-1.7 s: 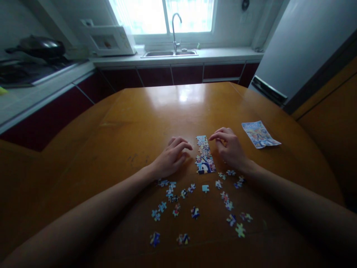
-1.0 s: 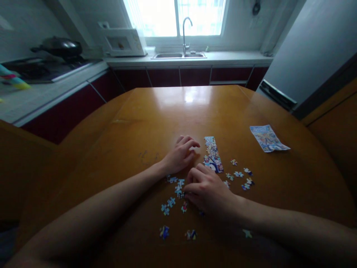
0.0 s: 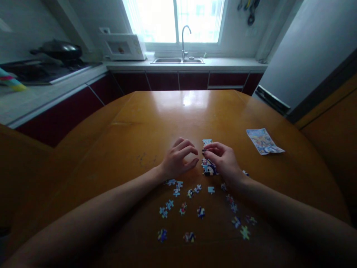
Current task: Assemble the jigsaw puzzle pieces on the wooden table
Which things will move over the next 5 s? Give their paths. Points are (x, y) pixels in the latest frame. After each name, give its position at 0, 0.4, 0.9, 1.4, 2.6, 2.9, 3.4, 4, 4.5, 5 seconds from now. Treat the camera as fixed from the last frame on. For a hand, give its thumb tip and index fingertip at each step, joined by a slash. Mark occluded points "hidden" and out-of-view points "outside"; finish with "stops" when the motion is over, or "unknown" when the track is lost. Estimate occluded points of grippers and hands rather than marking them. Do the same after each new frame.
left hand: (200, 158)/(197, 156) (201, 159)/(197, 155) (198, 157)/(197, 155) (198, 157)/(198, 152) (198, 162)/(204, 160) (197, 162)/(204, 160) (197, 161)/(205, 159) (198, 160)/(204, 158) (197, 156)/(201, 151) (198, 157)/(203, 153)
right hand: (203, 152)/(204, 150) (202, 156)/(204, 157) (205, 155)/(204, 156) (208, 153)/(205, 156) (211, 159)/(207, 161) (213, 155)/(207, 157) (214, 156)/(205, 160) (241, 137)/(235, 138) (235, 162)/(231, 163) (234, 163)/(232, 165)

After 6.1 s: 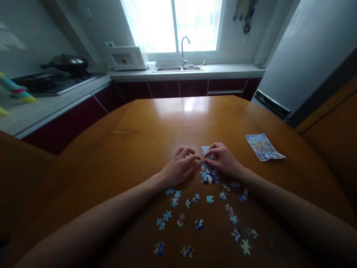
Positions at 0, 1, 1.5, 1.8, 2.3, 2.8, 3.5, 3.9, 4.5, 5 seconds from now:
right hand: (205, 160)/(204, 160) (210, 160)/(202, 163) (212, 158)/(203, 159) (210, 159)/(202, 162) (214, 157)/(204, 157) (214, 155)/(205, 156) (215, 152)/(207, 154) (214, 152)/(207, 154) (209, 159)/(202, 162) (217, 148)/(210, 151)

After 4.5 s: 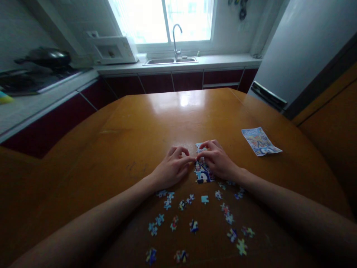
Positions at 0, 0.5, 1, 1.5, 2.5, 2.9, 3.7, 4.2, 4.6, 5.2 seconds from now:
pink and blue puzzle piece: (174, 223) (174, 223) (174, 223) (174, 223) (195, 154) (196, 156) stops
left hand: (188, 166)/(197, 162) (187, 161)/(192, 157) (186, 159)/(191, 156) (182, 157)/(188, 154) (186, 157)/(190, 154) (189, 162)/(196, 156) stops
right hand: (204, 157)/(197, 161) (212, 146)/(205, 149) (213, 148)/(206, 150) (185, 209)/(181, 212) (197, 154)/(197, 153) (198, 156)/(198, 156) (202, 155)/(197, 158) stops

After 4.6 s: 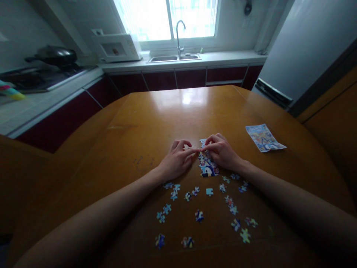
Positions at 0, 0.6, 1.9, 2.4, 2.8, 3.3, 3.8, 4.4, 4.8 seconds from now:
light blue puzzle piece: (167, 209) (167, 209) (167, 209) (167, 209) (167, 209) (172, 213) (175, 213) (175, 213) (185, 174)
left hand: (192, 157)/(201, 152) (193, 157)/(200, 153) (193, 158)/(200, 152) (188, 151)/(193, 145) stops
right hand: (205, 150)/(200, 153) (205, 151)/(201, 153) (214, 144)/(205, 144) (214, 140)/(207, 142) (181, 218)/(172, 214) (177, 213)/(181, 213) (183, 203)/(183, 206) (181, 211)/(182, 214) (192, 173)/(189, 175)

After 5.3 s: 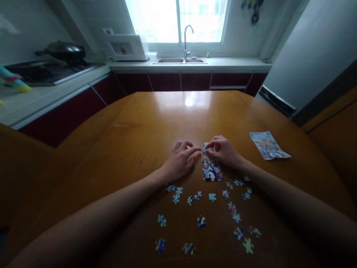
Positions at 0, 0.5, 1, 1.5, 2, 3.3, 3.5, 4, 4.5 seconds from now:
light blue puzzle piece: (176, 199) (176, 199) (176, 199) (176, 199) (176, 199) (176, 199) (176, 199) (176, 199) (179, 208)
left hand: (194, 157)/(202, 151) (196, 159)/(204, 151) (196, 159)/(204, 152) (197, 159)/(202, 152) (199, 158)/(203, 152) (186, 149)/(193, 148) (186, 150)/(192, 150) (184, 143)/(189, 140) (186, 142)/(190, 141)
right hand: (207, 151)/(207, 150) (206, 151)/(205, 150) (210, 151)/(206, 154) (213, 147)/(206, 149) (214, 151)/(204, 152) (215, 144)/(210, 145) (215, 144)/(210, 145) (205, 156)/(199, 157) (183, 208)/(185, 210)

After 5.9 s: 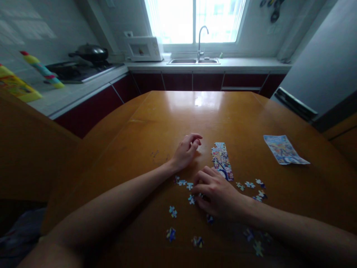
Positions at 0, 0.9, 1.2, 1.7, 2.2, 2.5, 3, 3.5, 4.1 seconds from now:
light blue puzzle piece: (191, 199) (218, 141) (213, 148) (190, 203) stops
pale blue and white puzzle piece: (250, 185) (250, 185) (250, 185) (250, 185) (250, 185) (250, 185) (249, 182) (231, 152) (212, 145)
left hand: (198, 140)/(202, 139) (196, 140)/(200, 139) (196, 141)/(200, 139) (197, 141)/(201, 139) (197, 141)/(200, 139) (197, 140)/(200, 139) (198, 141)/(200, 139) (198, 141)/(201, 139) (208, 143)/(212, 143)
right hand: (196, 197)/(193, 199) (220, 141)/(220, 142) (215, 150)/(215, 150) (192, 204)/(195, 202) (236, 129)/(233, 132) (252, 138)/(248, 138) (255, 184)/(253, 185) (236, 154)/(235, 155) (215, 146)/(215, 146)

